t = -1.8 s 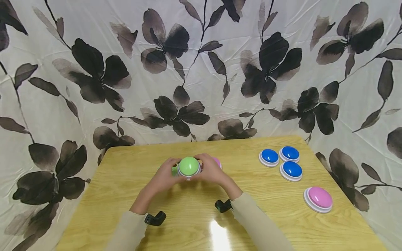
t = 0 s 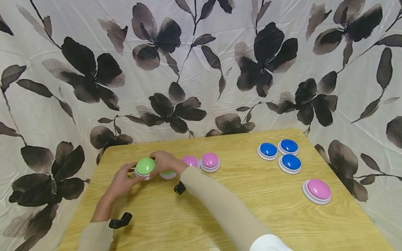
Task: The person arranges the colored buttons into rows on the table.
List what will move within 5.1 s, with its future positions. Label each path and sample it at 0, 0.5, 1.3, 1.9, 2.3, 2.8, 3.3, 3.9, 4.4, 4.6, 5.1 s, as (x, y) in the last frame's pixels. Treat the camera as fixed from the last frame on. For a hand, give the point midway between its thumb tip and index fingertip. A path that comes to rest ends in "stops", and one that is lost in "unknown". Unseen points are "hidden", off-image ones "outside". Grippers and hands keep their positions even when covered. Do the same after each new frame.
left hand: (138, 168) (137, 170) (138, 173) (138, 172) (138, 173) (137, 173) (138, 173) (146, 169) (180, 172) (189, 172) (199, 176)
right hand: (145, 167) (144, 170) (146, 172) (146, 172) (146, 168) (164, 156) (196, 158) (238, 158) (277, 163) (294, 168) (304, 182)

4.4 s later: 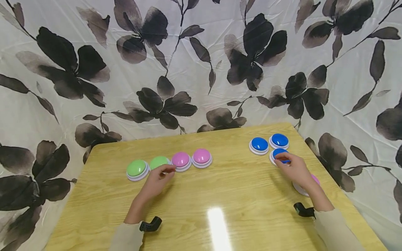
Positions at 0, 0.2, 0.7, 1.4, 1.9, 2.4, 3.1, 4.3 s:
pink button: (308, 183) (308, 183) (306, 179) (293, 177) (285, 175) (272, 172) (239, 173) (207, 173)
left hand: (170, 169) (180, 169) (190, 172) (199, 177) (221, 179) (220, 180) (219, 177) (198, 175)
right hand: (268, 158) (284, 162) (294, 175) (282, 176) (276, 174) (263, 172) (232, 174) (201, 175)

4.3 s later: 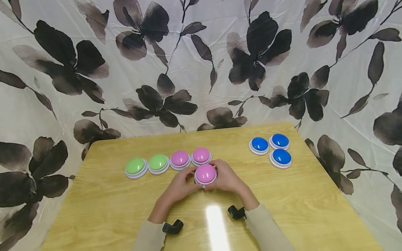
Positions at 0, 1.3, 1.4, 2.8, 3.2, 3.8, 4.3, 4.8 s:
left hand: (196, 176) (195, 176) (194, 176) (192, 175) (197, 162) (222, 162) (225, 167) (228, 171)
right hand: (200, 175) (200, 175) (200, 175) (203, 174) (226, 167) (278, 149) (276, 155) (273, 157)

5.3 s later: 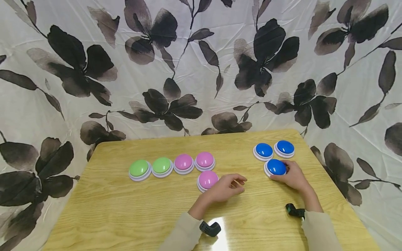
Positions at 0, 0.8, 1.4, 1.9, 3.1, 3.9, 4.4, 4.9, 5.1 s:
blue button: (276, 168) (255, 178) (249, 183) (243, 186) (196, 179) (181, 182) (182, 184) stops
left hand: (239, 184) (237, 179) (238, 180) (234, 184) (189, 178) (175, 182) (176, 184) stops
right hand: (268, 167) (247, 177) (241, 183) (235, 186) (190, 179) (175, 182) (176, 183) (180, 184) (181, 185)

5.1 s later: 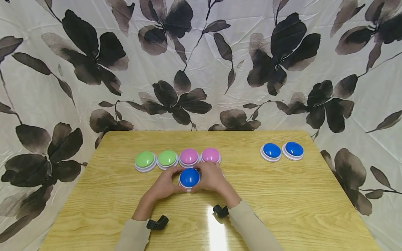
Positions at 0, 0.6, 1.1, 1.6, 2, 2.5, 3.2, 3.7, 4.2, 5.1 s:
left hand: (183, 179) (183, 178) (182, 177) (182, 178) (182, 178) (182, 178) (178, 175) (181, 166) (205, 158) (234, 160)
right hand: (185, 179) (185, 178) (185, 178) (185, 179) (189, 174) (194, 173) (199, 167) (228, 154) (255, 145) (267, 148)

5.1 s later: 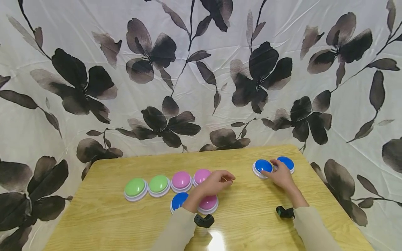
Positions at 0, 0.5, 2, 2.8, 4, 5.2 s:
blue button: (263, 167) (263, 167) (243, 189) (238, 192) (221, 187) (167, 199)
left hand: (227, 180) (227, 184) (227, 187) (228, 190) (213, 186) (158, 199)
right hand: (259, 165) (258, 167) (238, 189) (233, 192) (216, 187) (163, 198)

